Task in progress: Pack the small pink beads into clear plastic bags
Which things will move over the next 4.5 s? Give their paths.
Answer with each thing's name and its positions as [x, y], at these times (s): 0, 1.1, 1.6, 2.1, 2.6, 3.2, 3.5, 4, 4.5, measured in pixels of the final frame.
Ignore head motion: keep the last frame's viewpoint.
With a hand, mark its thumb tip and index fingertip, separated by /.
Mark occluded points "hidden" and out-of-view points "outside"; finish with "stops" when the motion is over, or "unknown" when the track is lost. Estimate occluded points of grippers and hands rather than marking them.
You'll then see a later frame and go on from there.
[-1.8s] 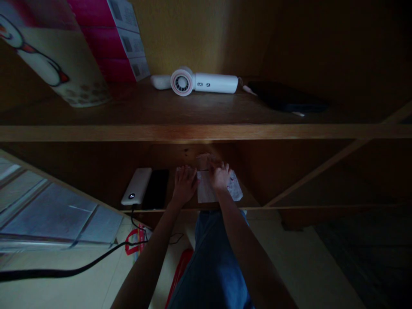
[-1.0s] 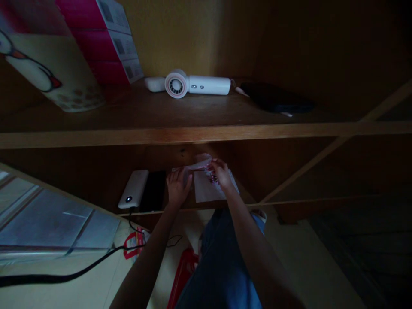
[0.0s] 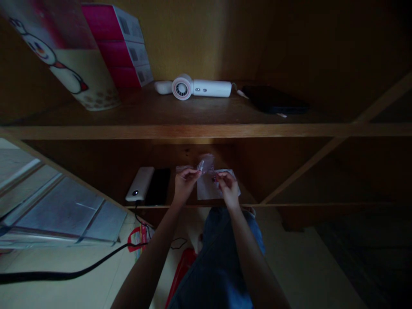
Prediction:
small clear plastic bag: [205, 165] [213, 171] [213, 175] [208, 175] [210, 173] [211, 172] [214, 171] [211, 171] [208, 172]
left hand: [201, 173]/[201, 175] [212, 177]/[211, 180] [205, 175]/[204, 178] [201, 171]/[202, 169] [201, 169]/[202, 170] [204, 167]/[205, 164] [204, 169]/[206, 166] [207, 171]/[206, 165] [202, 171]/[200, 168]
right hand: [218, 176]/[217, 176] [215, 175]/[209, 176] [220, 174]/[217, 173] [218, 174]/[215, 172] [222, 173]/[222, 172] [222, 169]/[215, 171] [223, 168]/[216, 170] [220, 169]/[215, 173] [218, 169]/[216, 177]

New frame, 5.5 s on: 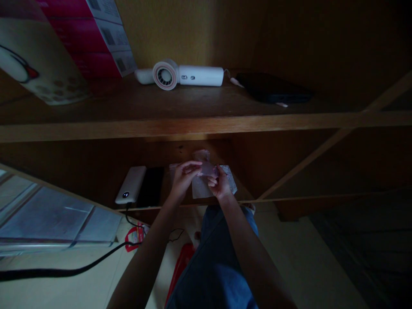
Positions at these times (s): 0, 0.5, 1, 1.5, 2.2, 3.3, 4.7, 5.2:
small clear plastic bag: [207, 170] [180, 168] [175, 162] [179, 172] [180, 175] hidden [177, 174] [177, 174]
left hand: [202, 170]/[202, 164] [180, 170]/[176, 162] [178, 170]/[171, 161] [193, 190]/[179, 178] [188, 188]/[180, 175] [189, 171]/[184, 160] [205, 164]/[205, 163] [199, 156]/[201, 154]

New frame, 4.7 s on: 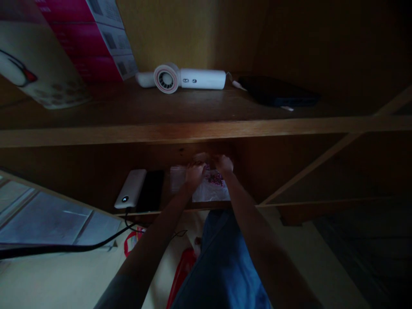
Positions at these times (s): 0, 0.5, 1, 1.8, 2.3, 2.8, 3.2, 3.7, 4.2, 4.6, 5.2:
small clear plastic bag: [202, 160] [203, 161] [195, 169] [197, 171] [198, 173] [206, 170] [205, 170] [204, 171] [202, 171] [201, 170] [205, 168]
left hand: [206, 167]/[206, 166] [200, 159]/[202, 157] [184, 168]/[181, 165] unknown

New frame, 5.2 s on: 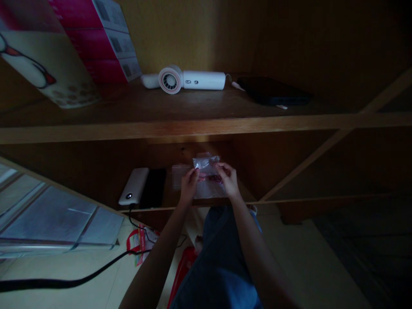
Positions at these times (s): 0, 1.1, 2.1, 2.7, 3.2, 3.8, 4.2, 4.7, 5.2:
small clear plastic bag: [206, 166] [211, 165] [213, 166] [211, 162] [193, 157] [180, 170] stops
left hand: [199, 169]/[202, 171] [201, 171]/[204, 165] [209, 165]/[212, 163] [208, 162]/[210, 160] [192, 164]/[193, 156] [200, 185]/[187, 169] [203, 195]/[190, 180] [198, 196]/[191, 184] [188, 173]/[188, 164]
right hand: [216, 166]/[213, 166] [222, 160]/[212, 164] [219, 163]/[215, 169] [219, 162]/[217, 168] [229, 158]/[227, 168] [209, 169]/[212, 172] stops

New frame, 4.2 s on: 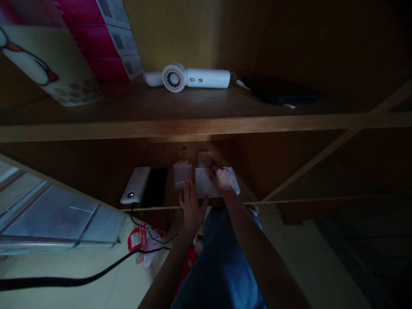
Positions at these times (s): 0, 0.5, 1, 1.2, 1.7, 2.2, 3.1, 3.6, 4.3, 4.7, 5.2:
small clear plastic bag: [205, 159] [205, 159] [205, 159] [205, 159] [205, 159] [205, 159] [205, 159] [207, 159] [205, 168] [207, 167] [203, 169]
left hand: [204, 195]/[192, 179] [200, 195]/[192, 183] [190, 172]/[190, 163] [191, 175]/[189, 165] [192, 175]/[189, 165] [191, 173]/[188, 165] [186, 173]/[187, 171] [187, 174]/[187, 171] [198, 175]/[199, 175] [208, 174]/[207, 174] [210, 173]/[210, 174]
right hand: [211, 170]/[213, 171] [210, 170]/[213, 172] [210, 170]/[213, 170] [211, 170]/[213, 170] [211, 170]/[213, 171] [210, 169]/[213, 171] [211, 166]/[209, 165] [219, 159]/[215, 160] [217, 167]/[217, 166] [208, 172]/[207, 171] [210, 169]/[207, 172]

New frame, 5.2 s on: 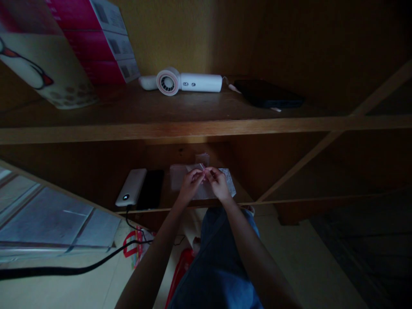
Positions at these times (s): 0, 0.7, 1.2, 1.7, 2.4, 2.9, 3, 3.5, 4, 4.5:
small clear plastic bag: [199, 170] [208, 166] [204, 170] [201, 172] [211, 166] [210, 166] [209, 165] [204, 165] [199, 166] [182, 167]
left hand: [206, 174]/[205, 176] [202, 176]/[202, 176] [193, 175]/[193, 172] [193, 174]/[193, 170] [205, 178]/[205, 165] [204, 172]/[206, 168] [203, 171]/[206, 170] [199, 170]/[201, 166] [192, 173]/[193, 170] [179, 179]/[180, 172]
right hand: [206, 171]/[202, 173] [214, 169]/[211, 170] [216, 167]/[214, 168] [209, 169]/[206, 175] [219, 163]/[213, 166] [216, 164]/[213, 170] [216, 164]/[214, 171] [213, 164]/[214, 174] [217, 162]/[214, 170] [214, 165]/[216, 170]

